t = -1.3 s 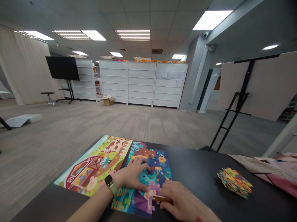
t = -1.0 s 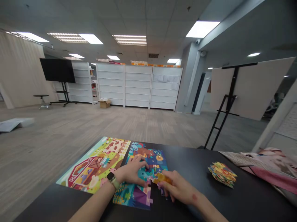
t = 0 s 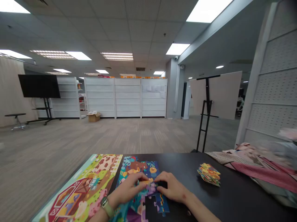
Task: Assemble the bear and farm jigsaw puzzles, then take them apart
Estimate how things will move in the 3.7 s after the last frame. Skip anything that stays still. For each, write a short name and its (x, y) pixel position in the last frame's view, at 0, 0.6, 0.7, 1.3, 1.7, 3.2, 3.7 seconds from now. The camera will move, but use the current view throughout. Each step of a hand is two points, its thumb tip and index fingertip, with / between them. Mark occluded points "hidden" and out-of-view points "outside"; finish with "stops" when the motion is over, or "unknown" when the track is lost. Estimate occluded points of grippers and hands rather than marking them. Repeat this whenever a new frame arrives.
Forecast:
stack of blue puzzle pieces: hidden hidden hidden (133, 169) (133, 159) (140, 179) (137, 172)
left hand: (148, 186)/(147, 186) (137, 169)/(137, 159) (135, 167)/(135, 156) (135, 178)/(133, 166) (132, 161)/(134, 159) (142, 185)/(142, 172) (139, 178)/(138, 172)
right hand: (159, 187)/(153, 181) (154, 175)/(152, 162) (156, 172)/(154, 165) (153, 174)/(158, 176) (153, 178)/(156, 178) (155, 167)/(156, 163) (148, 198)/(144, 181)

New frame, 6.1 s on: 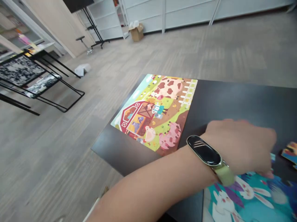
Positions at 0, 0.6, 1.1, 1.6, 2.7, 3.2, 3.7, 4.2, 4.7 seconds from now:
stack of blue puzzle pieces: hidden hidden (253, 156) (256, 160) (256, 160) (254, 157) (272, 156) (255, 159) outside
left hand: (272, 171)/(265, 145) (269, 169)/(266, 151) (274, 181)/(268, 148) outside outside (273, 190)/outside (271, 173)/(295, 157) (258, 192)/(266, 158) outside

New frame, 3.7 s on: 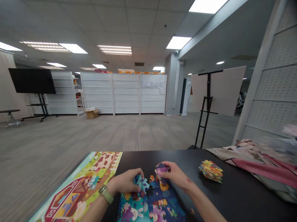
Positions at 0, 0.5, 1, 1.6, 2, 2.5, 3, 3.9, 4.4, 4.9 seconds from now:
blue animal jigsaw puzzle: (149, 207) (149, 207) (149, 207) (149, 207) (149, 207) outside (151, 221) (151, 213) stops
stack of blue puzzle pieces: (142, 184) (139, 191) (146, 172) (153, 172) (153, 168) stops
bunch of purple and teal puzzle pieces: hidden hidden hidden hidden hidden hidden hidden (132, 175) (140, 194) (138, 186)
left hand: (138, 193)/(143, 180) (136, 209)/(140, 187) (143, 178)/(146, 171) (146, 185)/(147, 160) outside/(150, 180) outside/(161, 207) (135, 213)/(136, 185) (137, 179)/(137, 176) (140, 208)/(143, 192) (139, 196)/(141, 188)
right hand: (157, 175)/(155, 170) (152, 187)/(148, 174) (154, 177)/(149, 166) (156, 177)/(151, 165) (162, 171)/(159, 164) (182, 218)/(176, 200) outside (169, 194)/(168, 183) (171, 182)/(165, 173) (168, 193)/(161, 177)

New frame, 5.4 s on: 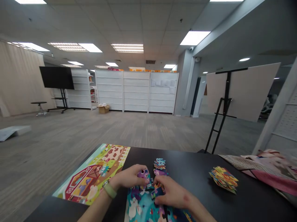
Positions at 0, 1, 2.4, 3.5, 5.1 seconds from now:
bunch of purple and teal puzzle pieces: (144, 176) (136, 181) (142, 178) (143, 196) (147, 191)
left hand: (149, 184)/(147, 181) (138, 190)/(137, 187) (145, 185)/(147, 180) (143, 216)/(150, 189) (148, 207)/(153, 188)
right hand: (158, 203)/(155, 188) (149, 218)/(142, 197) (166, 190)/(157, 172) (163, 165)/(165, 161) unknown

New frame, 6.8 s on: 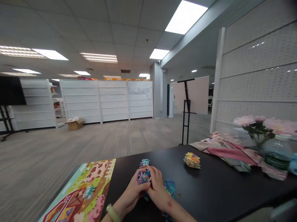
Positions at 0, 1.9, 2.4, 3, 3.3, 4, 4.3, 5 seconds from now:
blue animal jigsaw puzzle: (170, 192) hidden hidden outside (163, 221) (139, 172) (147, 166) (153, 166)
stack of blue puzzle pieces: (145, 163) (145, 163) (145, 163) (145, 163) (145, 163) (145, 163) (151, 152) (158, 165)
bunch of purple and teal puzzle pieces: (144, 177) (145, 194) (144, 196) (143, 185) (148, 191) (140, 174) (146, 170) (147, 169)
left hand: (150, 184)/(148, 173) (148, 191)/(152, 183) (147, 179)/(152, 182) (144, 176)/(148, 174) (149, 184)/(152, 179) (135, 168)/(136, 159) (144, 163)/(137, 151) (152, 175)/(148, 164)

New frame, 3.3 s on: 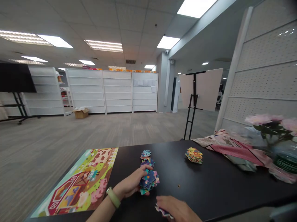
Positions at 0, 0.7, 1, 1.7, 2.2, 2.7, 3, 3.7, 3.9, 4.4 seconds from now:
blue animal jigsaw puzzle: (163, 212) (142, 163) (150, 158) (155, 158) (155, 159) (156, 159) (155, 159) stops
stack of blue puzzle pieces: (146, 155) (146, 155) (154, 145) (159, 157) (161, 156) (161, 156) (159, 156) stops
bunch of purple and teal puzzle pieces: (149, 181) (142, 164) (148, 161) (148, 160) (148, 162) (148, 162) (151, 162) (151, 161) stops
left hand: (150, 174)/(153, 170) (138, 158)/(138, 150) (146, 154)/(139, 143) (154, 166)/(150, 155) (147, 153)/(146, 154) (144, 162)/(147, 158) (154, 172)/(152, 160) (147, 156)/(146, 145) (122, 157)/(124, 150) (102, 185)/(103, 174)
right hand: (165, 214)/(155, 208) (140, 163)/(138, 154) (154, 151)/(153, 139) (159, 152)/(159, 153) (163, 145)/(160, 148) (163, 146)/(161, 150) (158, 152)/(157, 153) (159, 150)/(156, 148) (163, 147)/(161, 146) outside/(100, 219)

